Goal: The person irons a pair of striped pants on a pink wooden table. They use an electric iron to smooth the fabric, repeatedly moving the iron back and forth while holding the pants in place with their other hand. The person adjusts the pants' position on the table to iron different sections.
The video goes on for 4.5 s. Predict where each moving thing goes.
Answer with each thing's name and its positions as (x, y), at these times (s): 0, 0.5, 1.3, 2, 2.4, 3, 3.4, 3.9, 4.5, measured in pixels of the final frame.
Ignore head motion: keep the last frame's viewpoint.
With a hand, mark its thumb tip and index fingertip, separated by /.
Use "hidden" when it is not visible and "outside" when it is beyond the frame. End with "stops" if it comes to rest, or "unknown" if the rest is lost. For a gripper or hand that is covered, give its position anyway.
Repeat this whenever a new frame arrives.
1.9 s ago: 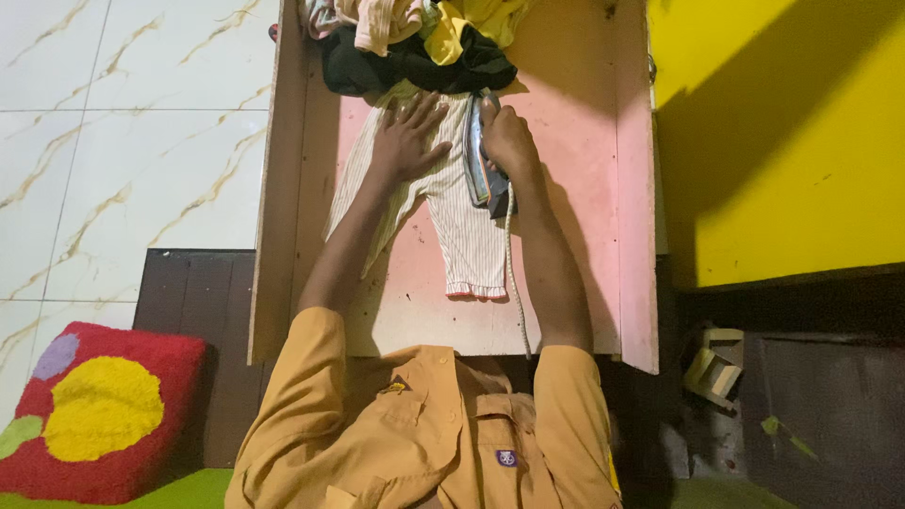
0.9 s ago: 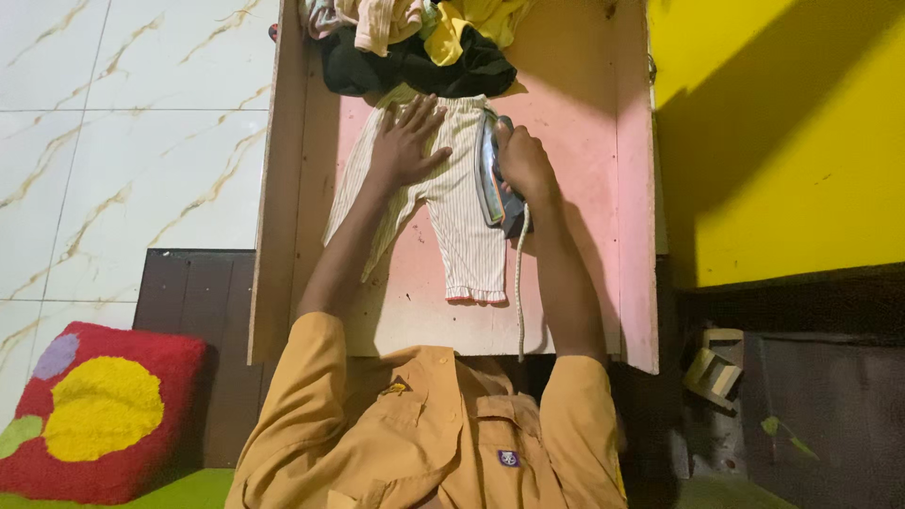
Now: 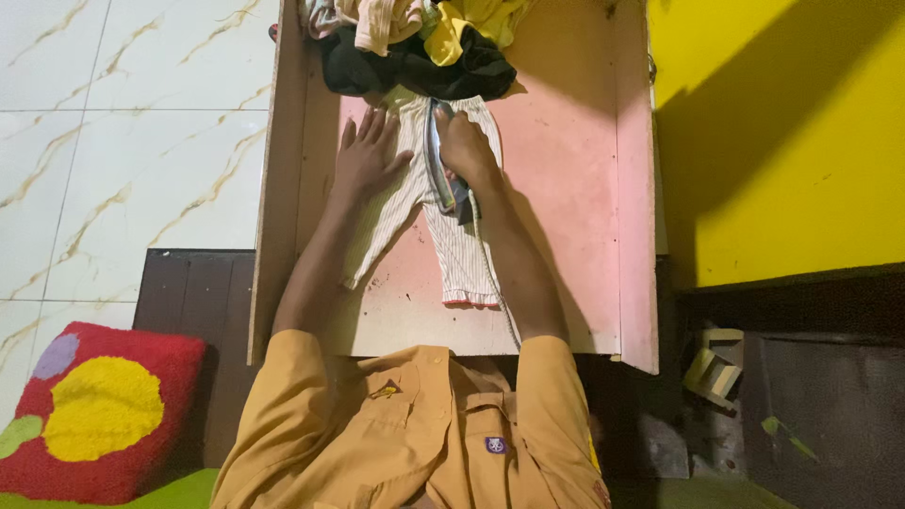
electric iron: (448, 164) (471, 170) (502, 191) (452, 220) (464, 238) (474, 250) (491, 244) (491, 241) (505, 246)
right hand: (440, 108)/(451, 134) (468, 117)/(481, 139) (505, 142)/(516, 163) (442, 176)/(460, 193) (453, 198)/(472, 214) (467, 216)/(486, 223) (490, 214)/(509, 219) (490, 217)/(504, 180) (509, 222)/(528, 185)

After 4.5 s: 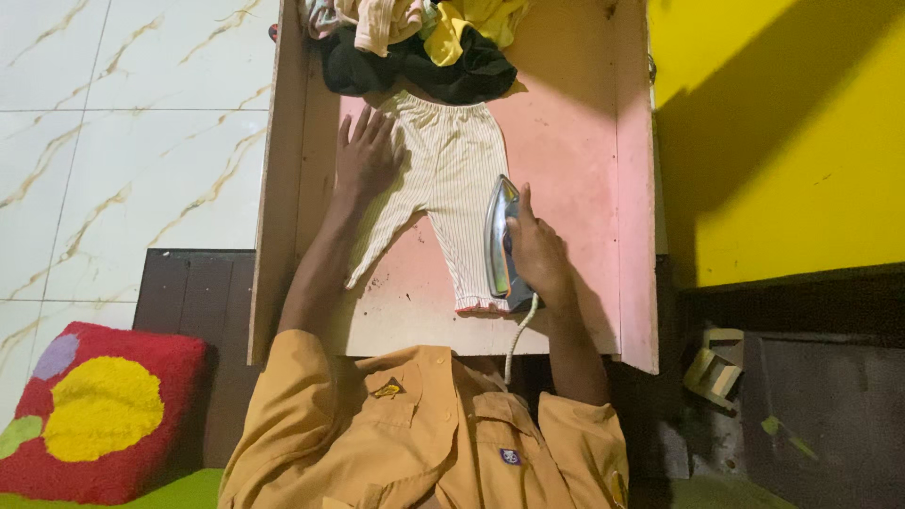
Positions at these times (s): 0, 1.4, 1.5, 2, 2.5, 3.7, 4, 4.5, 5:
electric iron: (506, 245) (502, 188) (502, 183) (512, 196) (559, 189) (600, 203) (533, 211) (527, 191) (527, 193)
cream striped pants: (428, 187) (430, 189) (430, 189) (429, 189) (431, 189) (461, 235) (454, 232) (456, 202) (454, 204)
left hand: (403, 148)/(389, 114) (451, 222)/(438, 146) (451, 223)/(437, 145) (451, 226)/(437, 146) (455, 199)/(441, 142) (526, 265)/(536, 211) (488, 233)/(485, 178) (471, 219)/(452, 172) (417, 304)/(414, 239)
right hand: (510, 221)/(529, 183) (506, 154)/(529, 121) (507, 151)/(531, 116) (519, 166)/(543, 134) (571, 163)/(611, 134) (618, 194)/(649, 163) (539, 183)/(549, 152) (527, 156)/(549, 126) (527, 158)/(550, 129)

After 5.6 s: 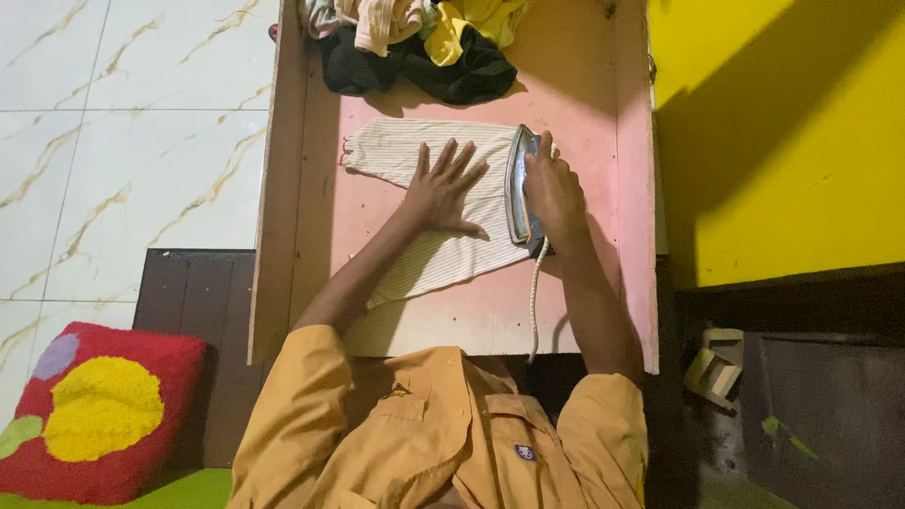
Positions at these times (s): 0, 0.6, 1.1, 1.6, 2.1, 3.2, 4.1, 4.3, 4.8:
electric iron: (526, 191) (537, 182) (539, 186) (539, 176) (534, 175) (535, 135) (528, 167) (528, 154) (528, 158)
cream striped pants: (450, 205) (451, 200) (451, 201) (445, 179) (445, 178) (448, 167) (442, 171) stops
left hand: (482, 241)/(485, 162) (481, 243)/(481, 158) (483, 225)/(482, 156) (478, 205)/(483, 145) (477, 204)/(482, 144) (476, 191)/(479, 128) (475, 197)/(474, 133) stops
right hand: (526, 157)/(549, 133) (542, 151)/(562, 126) (543, 149)/(563, 124) (545, 139)/(568, 111) (541, 135)/(561, 107) (545, 83)/(562, 60) (528, 131)/(550, 102) (529, 110)/(552, 85) (532, 114)/(551, 96)

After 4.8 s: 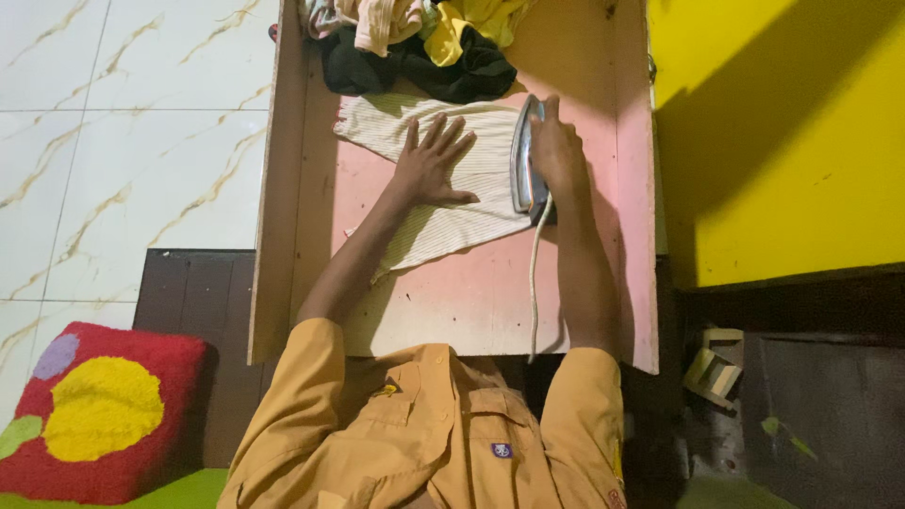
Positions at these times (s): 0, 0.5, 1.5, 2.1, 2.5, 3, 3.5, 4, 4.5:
electric iron: (530, 161) (538, 172) (520, 183) (522, 182) (532, 178) (491, 184) (502, 177) stops
left hand: (476, 203)/(471, 134) (475, 207)/(473, 136) (460, 223)/(446, 140) stops
right hand: (534, 117)/(553, 99) (541, 129)/(563, 111) (519, 148)/(533, 115) (525, 148)/(541, 113) (539, 143)/(556, 108) (486, 152)/(498, 117) (502, 138)/(519, 105) (508, 136)/(528, 103) (507, 133)/(525, 100)

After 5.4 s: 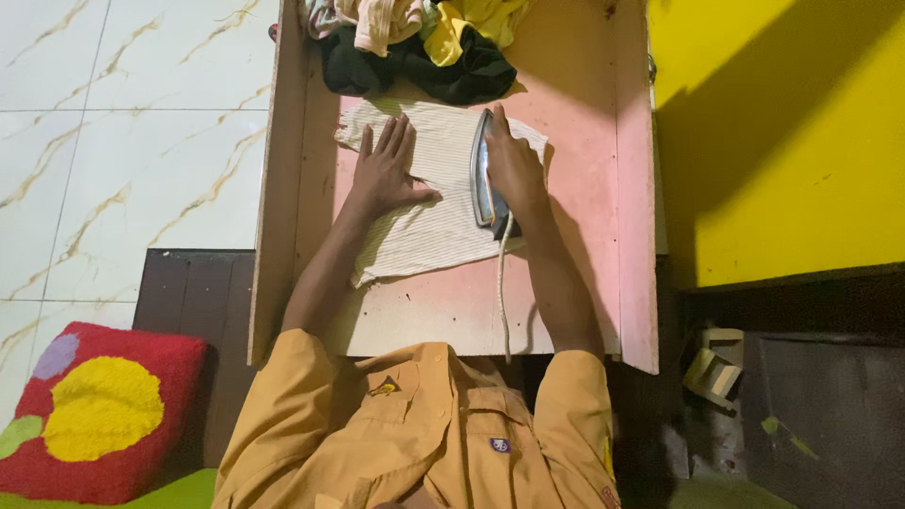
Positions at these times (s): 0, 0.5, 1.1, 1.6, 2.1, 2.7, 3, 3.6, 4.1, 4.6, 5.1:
right hand: (487, 137)/(503, 103) (495, 147)/(513, 114) (498, 140)/(514, 109) (501, 146)/(516, 112) (503, 149)/(518, 117) (502, 137)/(520, 107) (502, 147)/(522, 115) (503, 138)/(524, 105) (470, 131)/(490, 96) (483, 146)/(499, 104) (488, 152)/(508, 116)

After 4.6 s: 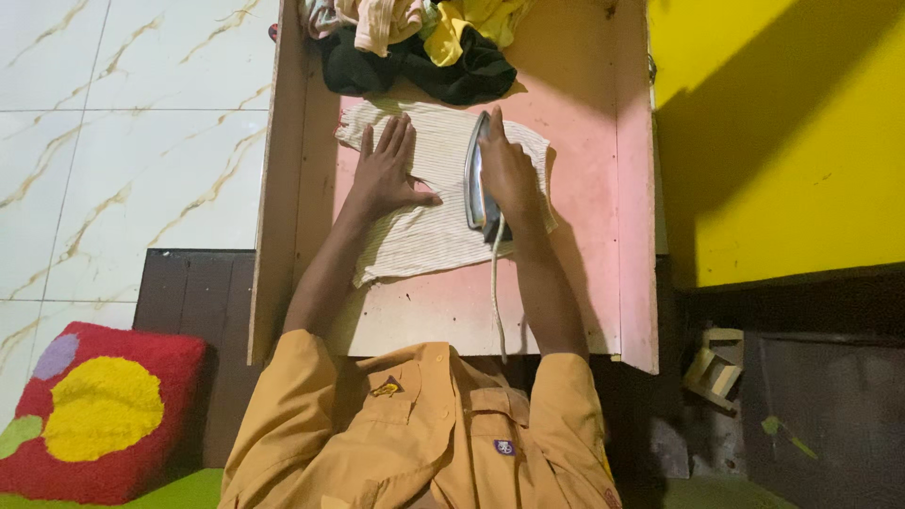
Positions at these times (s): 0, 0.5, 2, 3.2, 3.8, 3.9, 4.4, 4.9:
electric iron: (485, 177) (492, 187) (498, 191) (501, 194) stops
right hand: (484, 146)/(501, 105) (490, 152)/(510, 117) (497, 156)/(518, 122) (503, 160)/(523, 128) stops

